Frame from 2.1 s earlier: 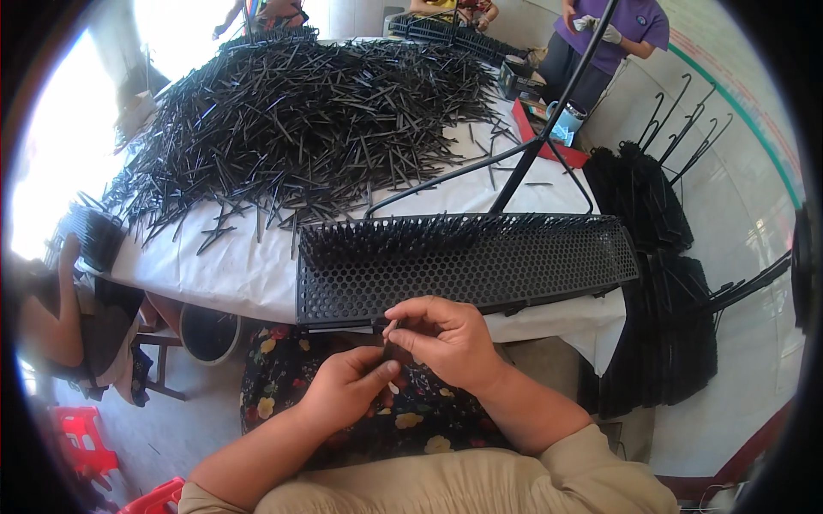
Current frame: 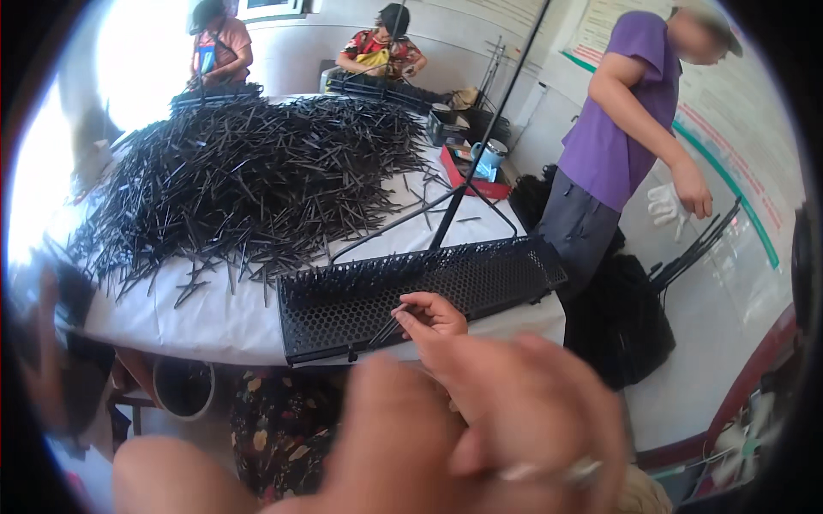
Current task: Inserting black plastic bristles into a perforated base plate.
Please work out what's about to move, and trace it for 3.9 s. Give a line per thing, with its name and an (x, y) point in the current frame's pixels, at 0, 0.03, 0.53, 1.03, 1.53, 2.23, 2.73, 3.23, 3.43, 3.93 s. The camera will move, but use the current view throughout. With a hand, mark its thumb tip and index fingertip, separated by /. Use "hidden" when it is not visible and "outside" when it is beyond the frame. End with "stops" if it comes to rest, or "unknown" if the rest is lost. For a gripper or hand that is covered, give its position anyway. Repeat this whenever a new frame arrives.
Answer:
small bunch of black plastic bristles: (387, 329) (391, 327) (424, 294) (408, 278) (383, 285) (418, 276) hidden hidden hidden hidden
left hand: outside outside (312, 401)/(324, 367) (311, 394)/(317, 359) (307, 392)/(316, 360) (120, 370)/(70, 288) unknown
right hand: (399, 311)/(402, 298) (402, 310)/(406, 297) (443, 280)/(450, 270) (419, 272)/(425, 264) (390, 284)/(389, 275) (412, 283)/(419, 264) (484, 288)/(497, 280) (615, 417)/(632, 425) (498, 492)/outside unknown

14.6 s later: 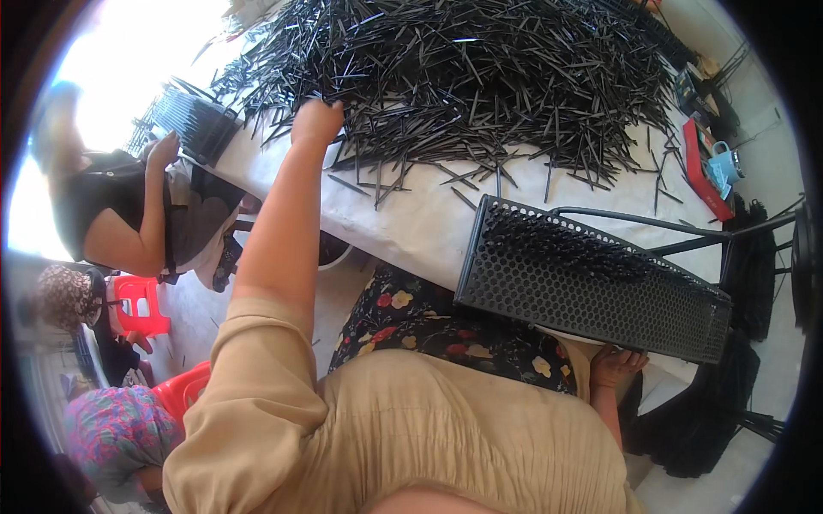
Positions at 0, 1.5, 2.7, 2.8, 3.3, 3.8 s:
thick bundle of black plastic bristles: hidden (423, 124) (423, 129) (421, 134) (447, 134) (434, 140)
left hand: (356, 102)/(332, 109) (425, 130)/(411, 128) (420, 163)/(406, 114) (406, 162)/(402, 137) (427, 156)/(428, 117) (432, 165)/(408, 127)

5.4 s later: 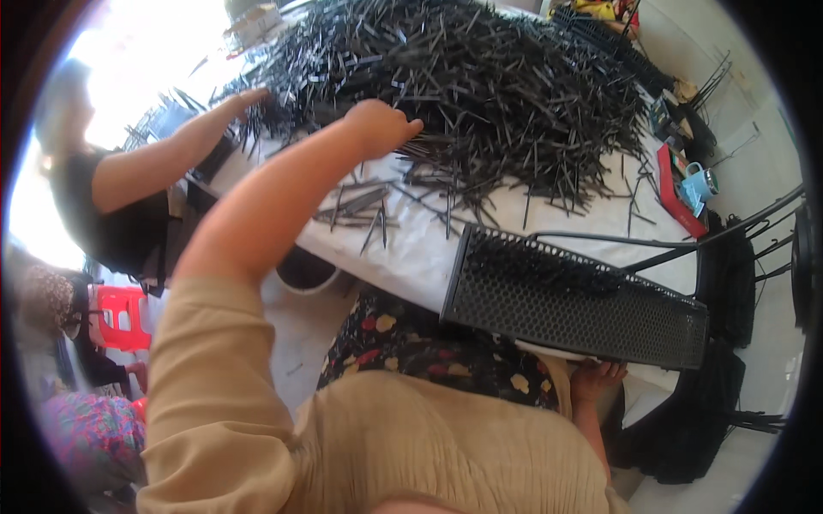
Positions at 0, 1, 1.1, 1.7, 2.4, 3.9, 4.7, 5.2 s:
thick bundle of black plastic bristles: (418, 145) (376, 122) (375, 116) (449, 249) (459, 399) (488, 387) (498, 370) (497, 367)
few black plastic bristles: hidden hidden hidden hidden hidden (549, 356) (613, 291) (613, 282)
left hand: (395, 135)/(406, 129) (385, 136)/(371, 129) (384, 131)/(371, 125) (474, 290)/(483, 258) (455, 428)/(483, 403) (496, 421)/(504, 388) (506, 399)/(512, 371) (503, 398)/(511, 369)
right hand: (593, 357)/(610, 353) (593, 358)/(610, 355) (592, 357)/(609, 355) (552, 376)/(562, 340) (555, 293)/(533, 341) (561, 335)/(558, 330) (627, 281)/(632, 275) (611, 274)/(628, 251)

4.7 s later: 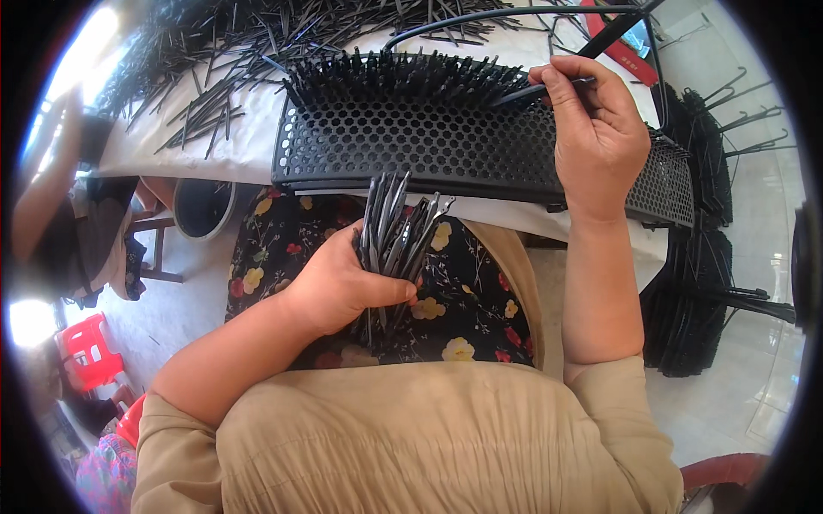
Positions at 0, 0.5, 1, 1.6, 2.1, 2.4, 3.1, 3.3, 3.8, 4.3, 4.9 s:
thick bundle of black plastic bristles: (391, 251) (390, 248) (391, 248) (389, 248) (388, 248) (385, 247) (381, 248) (381, 248) (380, 249) (380, 250) (365, 246)
few black plastic bristles: (534, 91) (527, 77) (528, 82) (522, 83) (506, 82) (508, 82) (515, 86) (513, 95) (512, 85) (515, 76) hidden
right hand: (551, 71)/(556, 61) (521, 67)/(533, 26) (521, 74)/(538, 33) (514, 80)/(525, 42) (497, 84)/(504, 54) (501, 81)/(502, 53) (513, 95)/(515, 76) (512, 100)/(513, 81) (510, 88)/(512, 75) (511, 74)/(510, 65) (518, 119)/(535, 93)

